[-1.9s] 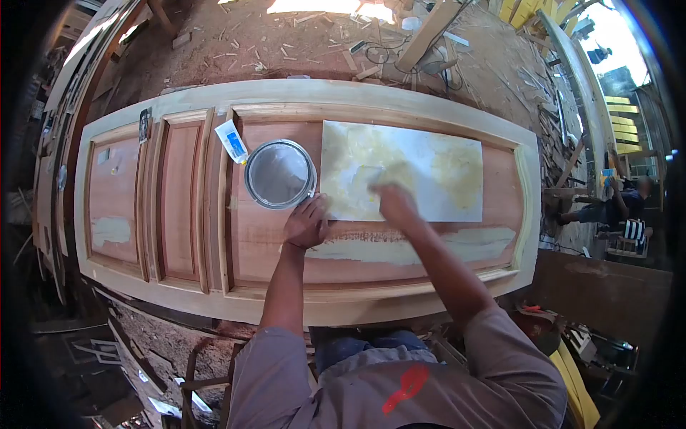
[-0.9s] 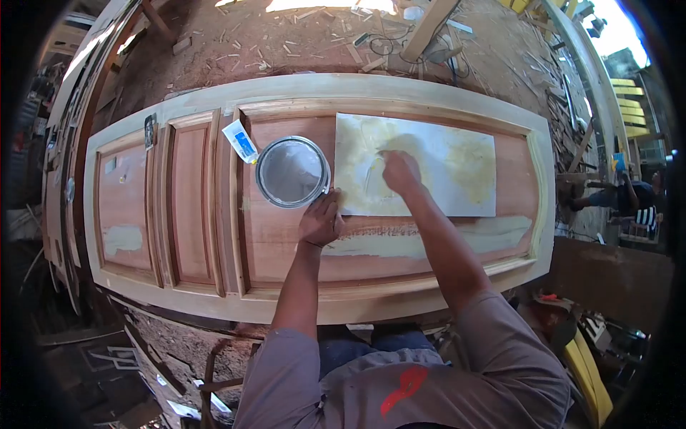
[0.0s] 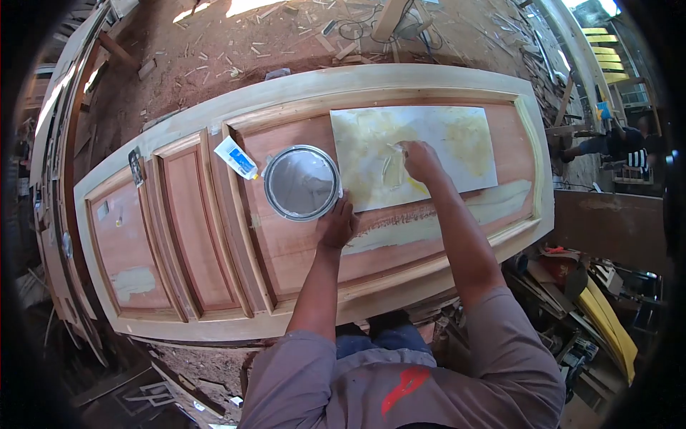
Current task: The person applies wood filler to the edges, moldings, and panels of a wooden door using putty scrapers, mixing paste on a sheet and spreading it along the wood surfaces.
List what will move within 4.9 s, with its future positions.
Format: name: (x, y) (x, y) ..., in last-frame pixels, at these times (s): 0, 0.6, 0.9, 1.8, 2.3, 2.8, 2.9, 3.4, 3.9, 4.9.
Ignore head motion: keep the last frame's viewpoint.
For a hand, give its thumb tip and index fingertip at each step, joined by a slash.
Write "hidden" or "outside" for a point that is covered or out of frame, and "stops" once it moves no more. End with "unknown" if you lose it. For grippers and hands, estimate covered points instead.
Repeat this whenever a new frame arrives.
putty-coated wide scraper: (400, 147) (408, 158) (399, 158) (392, 153) (380, 184) (372, 189) (379, 182) (401, 145) (393, 162) (394, 176)
right hand: (409, 154)/(396, 144) (414, 167)/(412, 164) (401, 177)/(394, 165) (399, 162)/(389, 156) (387, 195)/(374, 180) (383, 197)/(367, 191) (392, 193)/(375, 186) (410, 155)/(395, 145) (400, 182)/(386, 167) (405, 183)/(390, 177)

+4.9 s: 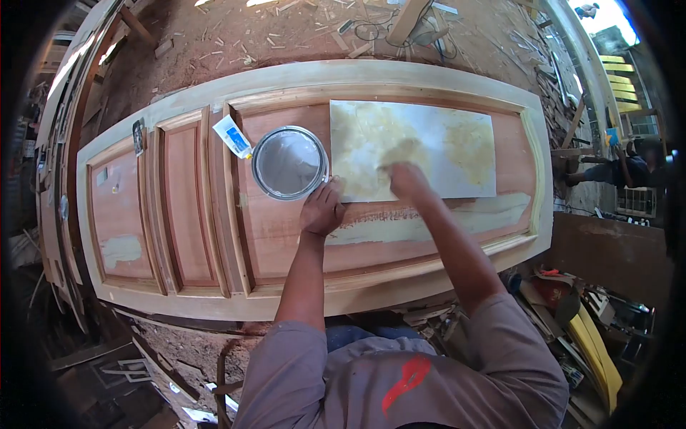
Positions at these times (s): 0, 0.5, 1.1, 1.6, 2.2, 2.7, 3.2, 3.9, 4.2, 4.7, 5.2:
putty-coated wide scraper: (386, 169) (372, 195) (393, 155) (377, 140) (355, 173) (375, 177) (386, 178) (412, 153) (403, 177) (433, 168) (405, 150)
right hand: (396, 178)/(382, 170) (384, 205)/(368, 188) (398, 167)/(390, 153) (385, 155)/(373, 146) (367, 180)/(354, 174) (391, 184)/(375, 176) (399, 188)/(383, 179) (419, 161)/(407, 150) (409, 186)/(398, 174) (427, 176)/(423, 166) (403, 164)/(400, 158)

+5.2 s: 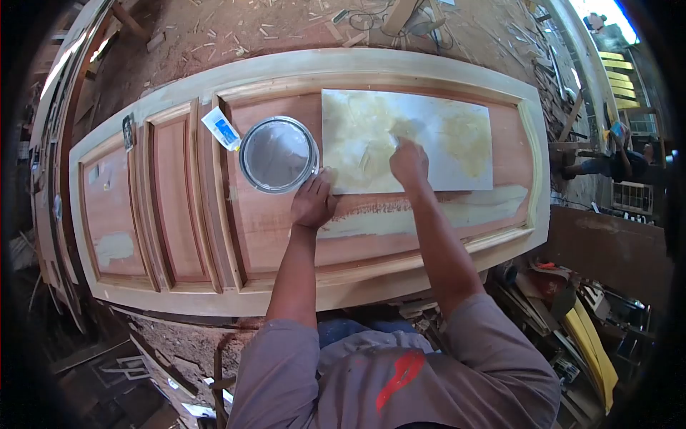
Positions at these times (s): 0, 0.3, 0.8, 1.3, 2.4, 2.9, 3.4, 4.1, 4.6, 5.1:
putty-coated wide scraper: (399, 140) (363, 159) (365, 185) (374, 157) (417, 179) (496, 316) (504, 315) (534, 273) (529, 249) (542, 251)
left hand: (331, 194)/(329, 179) (330, 191)/(330, 177) (327, 190)/(329, 173) (329, 191)/(330, 177) (333, 191)/(336, 177) (342, 200)/(335, 181) (470, 293)/(484, 271) (488, 297)/(498, 290) (444, 298)/(463, 282) (443, 296)/(462, 281)
right hand: (396, 155)/(394, 149) (373, 171)/(361, 160) (378, 191)/(363, 176) (382, 168)/(368, 158) (424, 186)/(420, 174) (496, 325)/(500, 314) (506, 323)/(508, 313) (531, 276)/(536, 270) (520, 264)/(524, 248) (542, 253)/(542, 246)

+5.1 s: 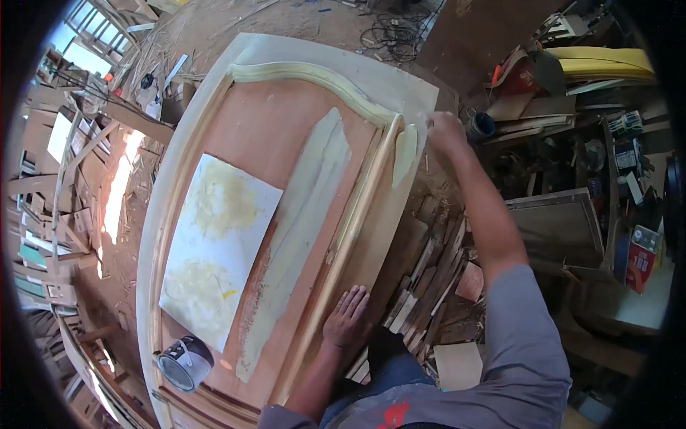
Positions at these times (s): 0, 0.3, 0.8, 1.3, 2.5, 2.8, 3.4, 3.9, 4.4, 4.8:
putty-coated wide scraper: (431, 122) (408, 132) (384, 198) (347, 291) (304, 411) (302, 415) (398, 278) (421, 144) (394, 217) (354, 300)
left hand: (370, 321)/(367, 293) (368, 322)/(365, 295) (358, 330)/(357, 317) (310, 406)/(308, 401) (306, 419)/(300, 418) outside (237, 386)/(229, 379) (239, 380)/(226, 373) stops
right hand: (431, 125)/(424, 117) (413, 136)/(404, 131) (389, 201)/(381, 194) (353, 299)/(344, 287) (312, 418)/(301, 413) (310, 421)/(298, 416) (401, 285)/(395, 270) (424, 149)/(417, 143) (399, 224)/(394, 218) (360, 308)/(356, 301)

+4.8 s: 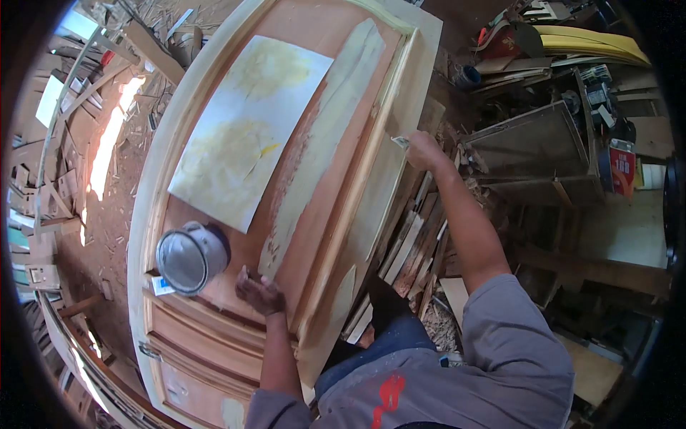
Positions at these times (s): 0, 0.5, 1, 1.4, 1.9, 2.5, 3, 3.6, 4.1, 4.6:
putty-coated wide scraper: (402, 143) (367, 237) (330, 320) (346, 317) (331, 370) (387, 260) (396, 294) (330, 350) (385, 274) (408, 247)
right hand: (409, 148)/(402, 146) (377, 246)/(371, 241) (336, 330)/(329, 322) (354, 328)/(340, 321) (340, 374)/(326, 366) (390, 260)/(385, 259) (395, 303)/(393, 291) (333, 368)/(322, 359) (389, 271)/(385, 271) (415, 248)/(412, 241)

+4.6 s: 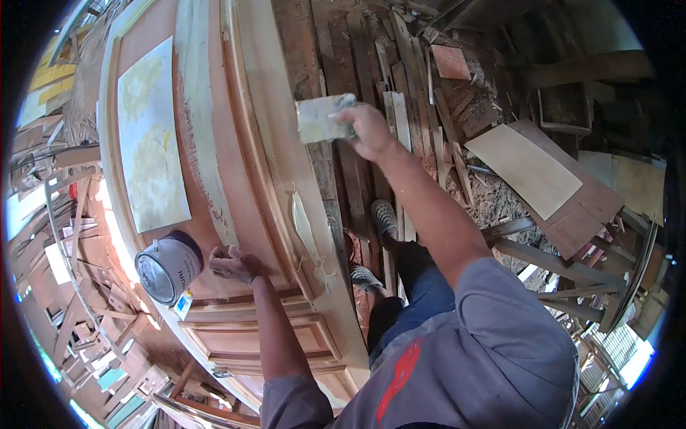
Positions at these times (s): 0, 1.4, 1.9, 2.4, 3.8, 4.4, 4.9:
putty-coated wide scraper: (325, 118) (261, 114) (285, 218) (315, 294) (340, 338) (334, 289) (302, 198)
left hand: (232, 248)/(219, 251) (227, 253)/(213, 256) (226, 272)/(218, 266) (324, 360)/(315, 356) (372, 362)/(363, 357) (370, 364)/(363, 364) (363, 365)/(355, 362)
right hand: (334, 113)/(327, 109) (276, 115)/(256, 118) (300, 220)/(282, 220) (324, 295)/(311, 293) (360, 342)/(341, 345) (349, 291)/(322, 291) (306, 205)/(305, 197)

